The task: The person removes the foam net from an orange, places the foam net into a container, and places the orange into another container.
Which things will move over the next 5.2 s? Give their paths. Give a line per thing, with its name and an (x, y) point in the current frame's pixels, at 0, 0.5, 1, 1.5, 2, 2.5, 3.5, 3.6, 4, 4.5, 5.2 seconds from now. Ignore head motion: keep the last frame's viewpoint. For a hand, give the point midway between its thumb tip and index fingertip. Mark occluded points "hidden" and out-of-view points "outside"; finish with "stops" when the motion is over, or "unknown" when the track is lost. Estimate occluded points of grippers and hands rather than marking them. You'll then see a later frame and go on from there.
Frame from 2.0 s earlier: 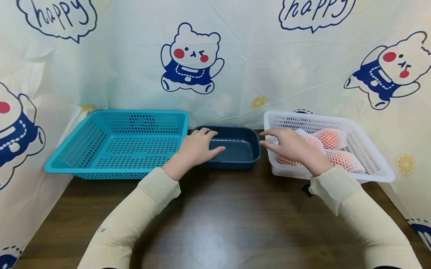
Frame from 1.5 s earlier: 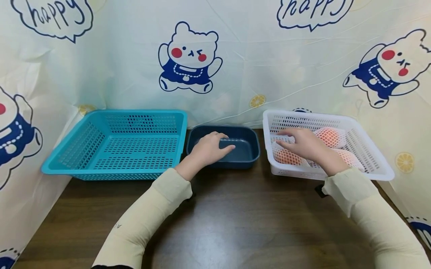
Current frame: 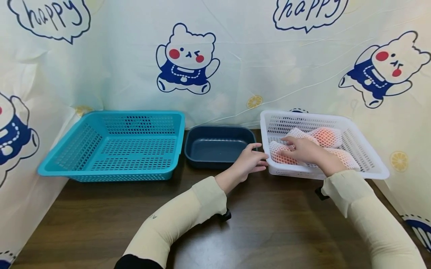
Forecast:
orange: (286, 155) (283, 154) (281, 154) (282, 153) (286, 151) (287, 149) (284, 145) (283, 145) (280, 146) (276, 149) (261, 164)
white foam net: (284, 154) (281, 153) (280, 153) (281, 153) (284, 150) (285, 148) (282, 145) (282, 145) (278, 145) (275, 148) (260, 164)
left hand: (259, 149) (260, 151) (261, 151) (260, 151) (261, 152) (260, 155) (247, 152) (246, 151) (241, 153) (236, 158) (225, 167)
right hand: (274, 146) (269, 150) (270, 153) (272, 152) (275, 150) (275, 148) (272, 145) (272, 144) (267, 144) (263, 147) (247, 162)

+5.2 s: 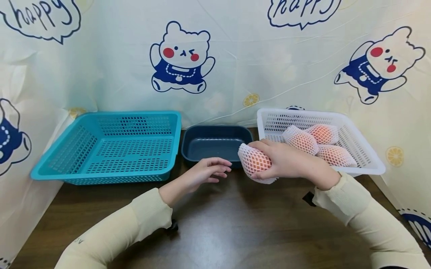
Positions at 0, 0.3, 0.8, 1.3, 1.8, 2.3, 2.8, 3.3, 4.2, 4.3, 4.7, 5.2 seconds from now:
orange: (258, 163) (253, 168) (244, 176) (233, 183) (228, 187) (229, 188) (232, 192) (233, 193) (234, 195) (232, 196) (228, 192) (228, 193)
white foam net: (257, 163) (251, 168) (243, 176) (233, 183) (227, 186) (229, 187) (232, 189) (233, 190) (234, 192) (232, 193) (228, 190) (228, 190)
left hand: (222, 166) (217, 166) (210, 171) (210, 177) (209, 178) (213, 179) (213, 179) (214, 182) (214, 179) (213, 178) (210, 176) (218, 182)
right hand: (244, 161) (239, 167) (230, 175) (220, 181) (216, 184) (218, 184) (222, 178) (224, 182) (228, 182) (228, 181) (226, 180) (225, 184)

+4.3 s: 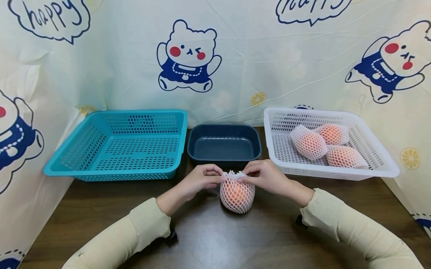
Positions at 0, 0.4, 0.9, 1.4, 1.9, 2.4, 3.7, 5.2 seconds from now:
orange: (237, 196) (234, 192) (233, 193) (233, 195) (230, 196) (226, 197) (222, 198) (219, 196)
white foam net: (237, 193) (234, 190) (233, 190) (233, 193) (230, 193) (227, 192) (224, 192) (221, 190)
right hand: (233, 181) (231, 179) (230, 184) (231, 184) (229, 184) (229, 189) (223, 187) (219, 184)

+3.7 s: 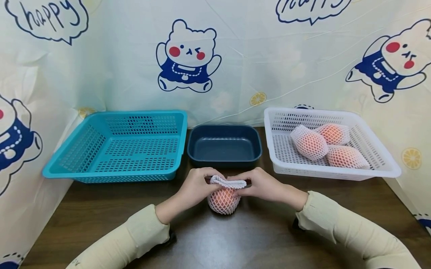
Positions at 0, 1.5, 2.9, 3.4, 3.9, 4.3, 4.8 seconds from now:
orange: (223, 199) (220, 197) (219, 194) stops
white foam net: (224, 194) (221, 191) (221, 187) (219, 185) (220, 182) (220, 179) (221, 178)
left hand: (219, 183) (214, 185) (208, 182) (207, 179) (210, 176) (216, 184) (216, 188)
right hand: (224, 188) (219, 185) (220, 185) (220, 183) (219, 181) (216, 177) (217, 178)

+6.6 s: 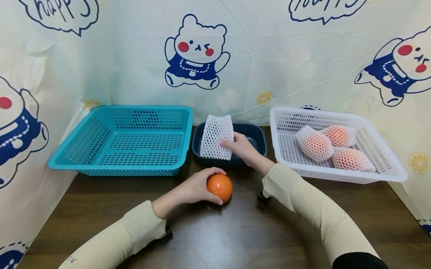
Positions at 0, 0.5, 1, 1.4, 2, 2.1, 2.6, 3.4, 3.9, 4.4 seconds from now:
orange: (220, 188) (220, 188) (220, 188) (220, 188) (221, 189) (221, 189) (220, 189) (219, 184) (213, 175) (200, 157)
right hand: (214, 138) (211, 139) (211, 142) (211, 145) (215, 143) (216, 143) (219, 142) (217, 139) (214, 141) (204, 145)

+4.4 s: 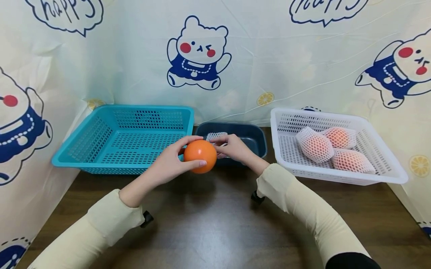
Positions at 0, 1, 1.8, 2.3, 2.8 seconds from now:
orange: (200, 156) (167, 137) (158, 140) (144, 139) (127, 140)
left hand: (198, 150) (162, 130) (155, 132) (139, 131) (122, 132)
right hand: (204, 145) (183, 155) (179, 156) stops

